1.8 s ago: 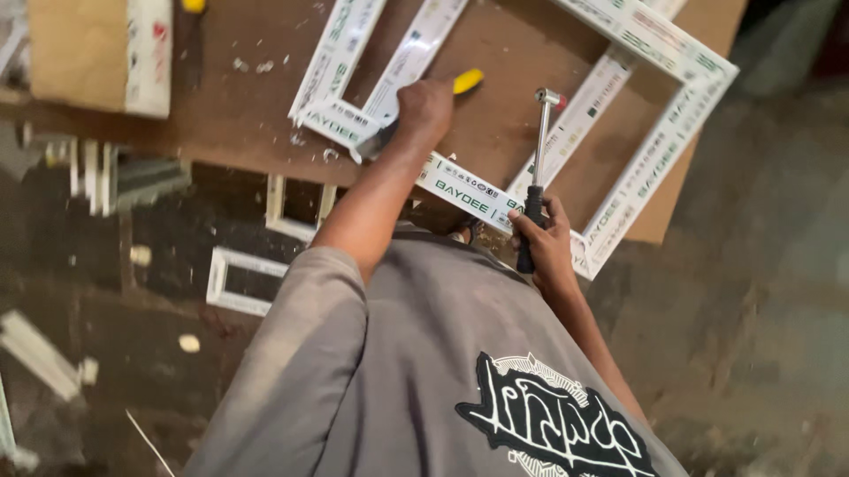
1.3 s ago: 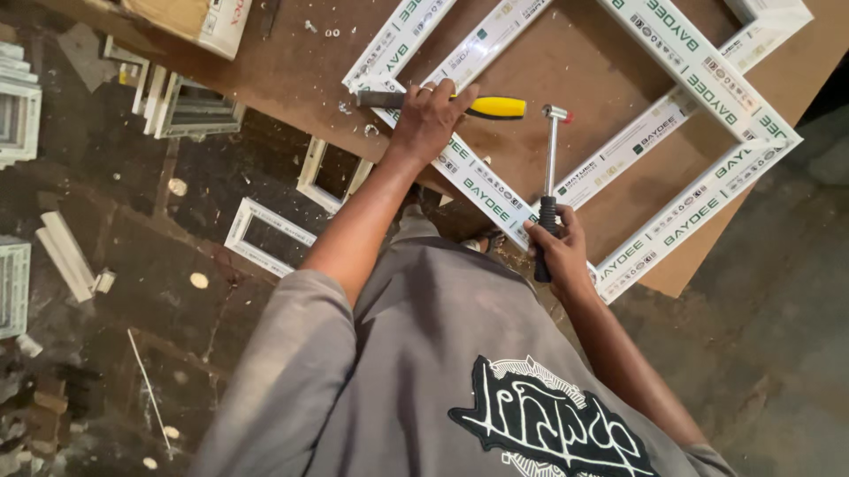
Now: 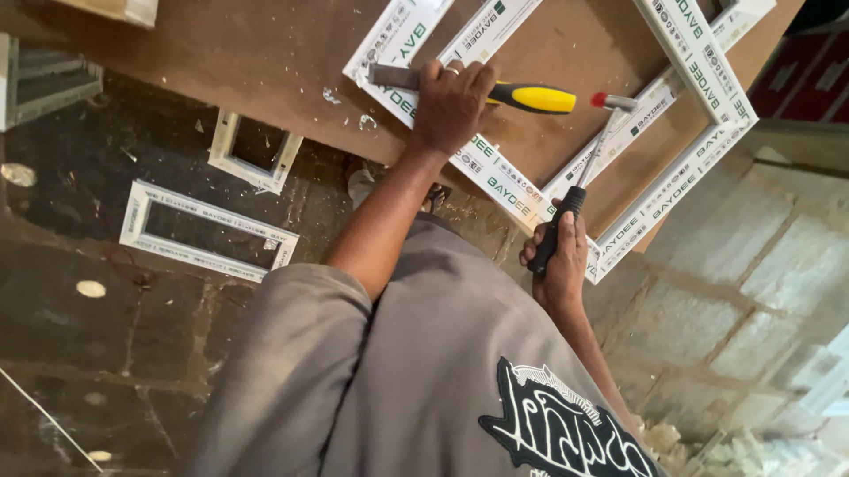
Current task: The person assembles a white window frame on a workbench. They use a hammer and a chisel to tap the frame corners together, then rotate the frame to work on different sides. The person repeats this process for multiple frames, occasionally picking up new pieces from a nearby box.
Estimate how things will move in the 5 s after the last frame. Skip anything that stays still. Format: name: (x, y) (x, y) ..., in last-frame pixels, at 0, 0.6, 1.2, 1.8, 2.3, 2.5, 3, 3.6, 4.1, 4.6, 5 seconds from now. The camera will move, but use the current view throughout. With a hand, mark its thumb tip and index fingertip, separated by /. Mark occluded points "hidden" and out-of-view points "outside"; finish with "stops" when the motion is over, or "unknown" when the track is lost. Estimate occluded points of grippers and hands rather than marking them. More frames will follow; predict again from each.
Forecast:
white window frame with green BAYDEE lettering: (550, 90) (562, 93) (560, 91) (561, 88) (561, 85) (562, 87) (565, 87) (562, 80) (564, 82) stops
chisel with yellow and black handle: (471, 89) (462, 74) (463, 74) (462, 70) (460, 69) (458, 67) (455, 65) (453, 63) (455, 68) (448, 64) (448, 60)
small hammer with red tip and black grip: (577, 183) (568, 177) (591, 196) (546, 186) (614, 203) (556, 186) (561, 180) (597, 178) (622, 178) (575, 166) (557, 176)
left hand: (499, 99)/(493, 65) (487, 83)/(484, 56) (491, 80)/(483, 58) (487, 82)/(481, 57) (485, 81)/(480, 54) (485, 76)/(478, 58) (477, 75)/(475, 57) (462, 58)/(466, 56) (487, 84)/(478, 59) (456, 55)/(464, 58) (460, 54)/(463, 50)
right hand: (567, 217)/(555, 207) (558, 217)/(544, 214) (560, 228)/(555, 223) (534, 226)/(530, 225) (578, 220)/(568, 218) (545, 217)/(539, 215) (555, 211)/(549, 209) (558, 195)/(551, 192) (604, 190)/(591, 191) (564, 192)/(557, 193) (545, 194)/(540, 195)

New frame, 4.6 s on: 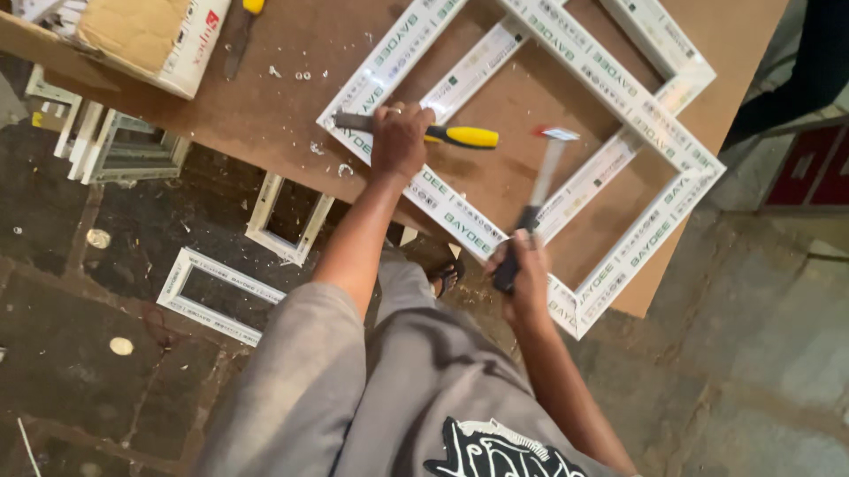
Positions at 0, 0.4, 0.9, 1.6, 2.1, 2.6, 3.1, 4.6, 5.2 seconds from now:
chisel with yellow and black handle: (417, 130) (414, 125) (414, 123) (414, 127) (404, 124) (353, 128) (308, 125) (413, 190) (447, 221)
small hammer with red tip and black grip: (531, 209) (518, 222) (503, 228) (517, 223) (518, 210) (559, 279) (495, 271) (509, 277) (527, 280)
left hand: (423, 123)/(430, 125) (424, 120)/(427, 117) (424, 118)/(428, 115) (419, 119)/(428, 117) (419, 122)/(424, 113) (380, 128)/(363, 117) (334, 139)/(323, 136) (410, 212)/(423, 203) (434, 238)/(452, 233)
right hand: (522, 233)/(519, 237) (506, 237)/(506, 242) (495, 257)/(493, 253) (511, 248)/(512, 247) (509, 252)/(510, 243) (531, 309)/(542, 300) (456, 287)/(458, 300) (472, 300)/(475, 315) (507, 316)/(509, 320)

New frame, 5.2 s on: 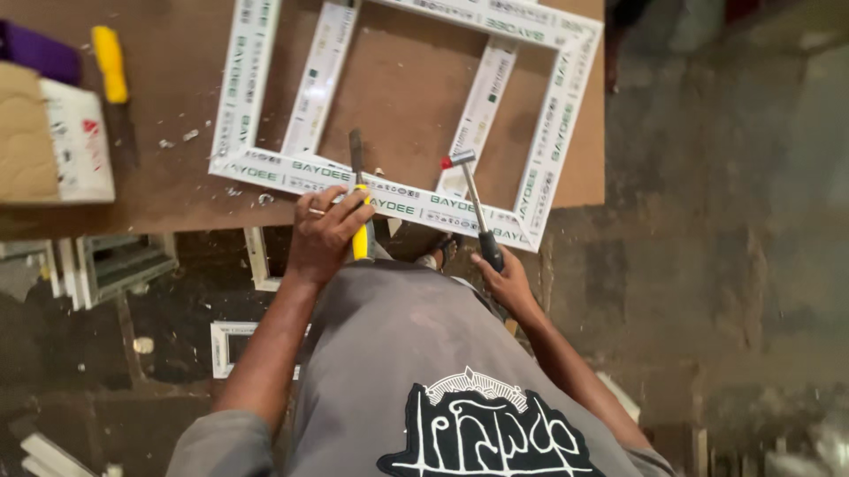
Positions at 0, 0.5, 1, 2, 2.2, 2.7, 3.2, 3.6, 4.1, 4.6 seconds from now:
white window frame with green BAYDEE lettering: (409, 99) (398, 95) (401, 108) (434, 40) (435, 48) (430, 61) (421, 40) (407, 46) (393, 67) (399, 73)
chisel with yellow and black handle: (358, 199) (327, 203) (225, 91) (328, 215) (305, 215) (326, 153) (267, 143) (286, 174) (345, 140) (345, 133)
small hammer with red tip and black grip: (479, 216) (452, 213) (416, 191) (578, 27) (568, 66) (503, 121) (533, 143) (493, 167) (497, 186) (502, 197)
left hand: (355, 219)/(368, 207) (325, 227)/(335, 201) (255, 86)/(231, 71) (363, 204)/(353, 201) (349, 196)/(326, 173) (380, 151)/(364, 123) (334, 148)/(314, 130) (331, 167)/(319, 136) (362, 145)/(383, 131) (362, 139)/(374, 128)
right hand: (474, 257)/(480, 260) (456, 256)/(457, 248) (409, 235)/(416, 227) (540, 77)/(552, 71) (525, 109)/(533, 106) (483, 168)/(496, 163) (489, 166)/(493, 166) (460, 192)/(465, 194) (472, 222)/(480, 222) (473, 229)/(480, 227)

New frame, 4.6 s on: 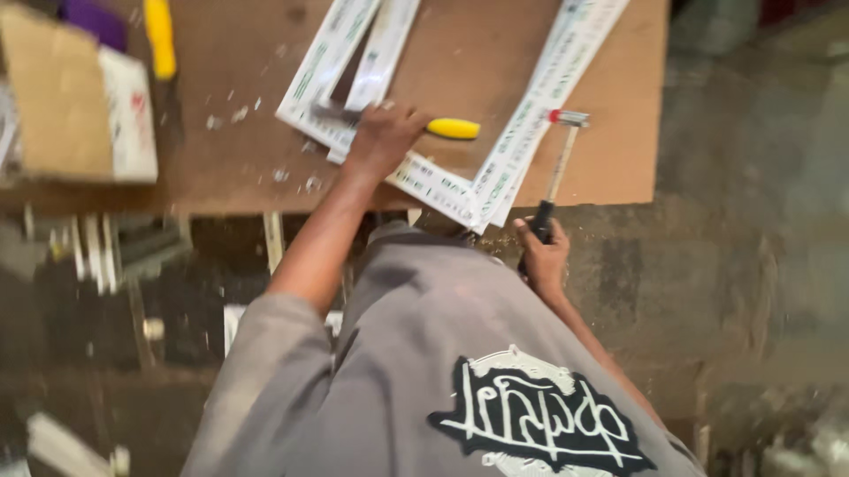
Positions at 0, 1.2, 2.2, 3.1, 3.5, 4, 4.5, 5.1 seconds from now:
white window frame with green BAYDEE lettering: (458, 60) (472, 31) (484, 33) (493, 26) (474, 29) (476, 42) (480, 53) (470, 65)
chisel with yellow and black handle: (395, 121) (364, 146) (360, 118) (309, 199) (371, 215) (415, 171) (442, 100) (449, 108)
small hammer with red tip and black grip: (550, 192) (500, 234) (454, 147) (428, 205) (500, 165) (534, 181) (534, 211) (531, 229)
left hand: (413, 127)/(427, 116) (396, 164)/(386, 144) (387, 113)/(392, 115) (377, 167)/(358, 153) (388, 215)/(378, 190) (412, 181)/(430, 156) (433, 103)/(448, 84) (449, 114)/(459, 92)
right hand: (518, 224)/(525, 222) (472, 257)/(486, 266) (455, 198)/(472, 191) (469, 237)/(476, 220) (517, 207)/(518, 197) (531, 211)/(536, 213) (519, 242)/(525, 247) (513, 258)/(517, 267)

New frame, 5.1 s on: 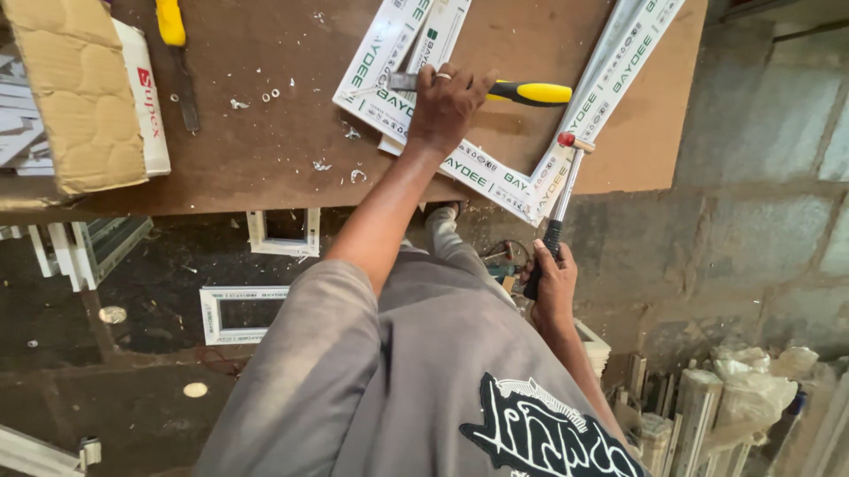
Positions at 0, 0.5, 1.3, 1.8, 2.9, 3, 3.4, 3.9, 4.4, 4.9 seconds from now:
white window frame with green BAYDEE lettering: (515, 46) (520, 31) (512, 44) (511, 44) (511, 38) (510, 38) (511, 39) (517, 22) (521, 7) (527, 18)
chisel with yellow and black handle: (479, 87) (476, 87) (473, 89) (469, 88) (462, 84) (462, 86) (460, 85) (455, 84) (432, 83) (433, 81)
small hammer with red tip and black grip: (556, 216) (595, 194) (572, 181) (571, 179) (556, 179) (587, 183) (601, 155) (612, 177) (564, 158) (596, 174)
left hand: (478, 94)/(492, 71) (480, 93)/(479, 81) (479, 94)/(473, 84) (474, 91)/(468, 85) (467, 92)/(462, 81) (466, 92)/(461, 81) (463, 95)/(459, 77) (457, 94)/(451, 85) (443, 86)/(437, 74) (439, 89)/(437, 74)
right hand: (538, 244)/(540, 252) (567, 217)/(566, 222) (557, 210)/(562, 209) (560, 203)/(560, 206) (541, 213)/(545, 208) (565, 207)/(566, 210) (570, 194)/(576, 194) (568, 195)/(576, 198) (515, 175)/(540, 168) (551, 180)/(559, 183)

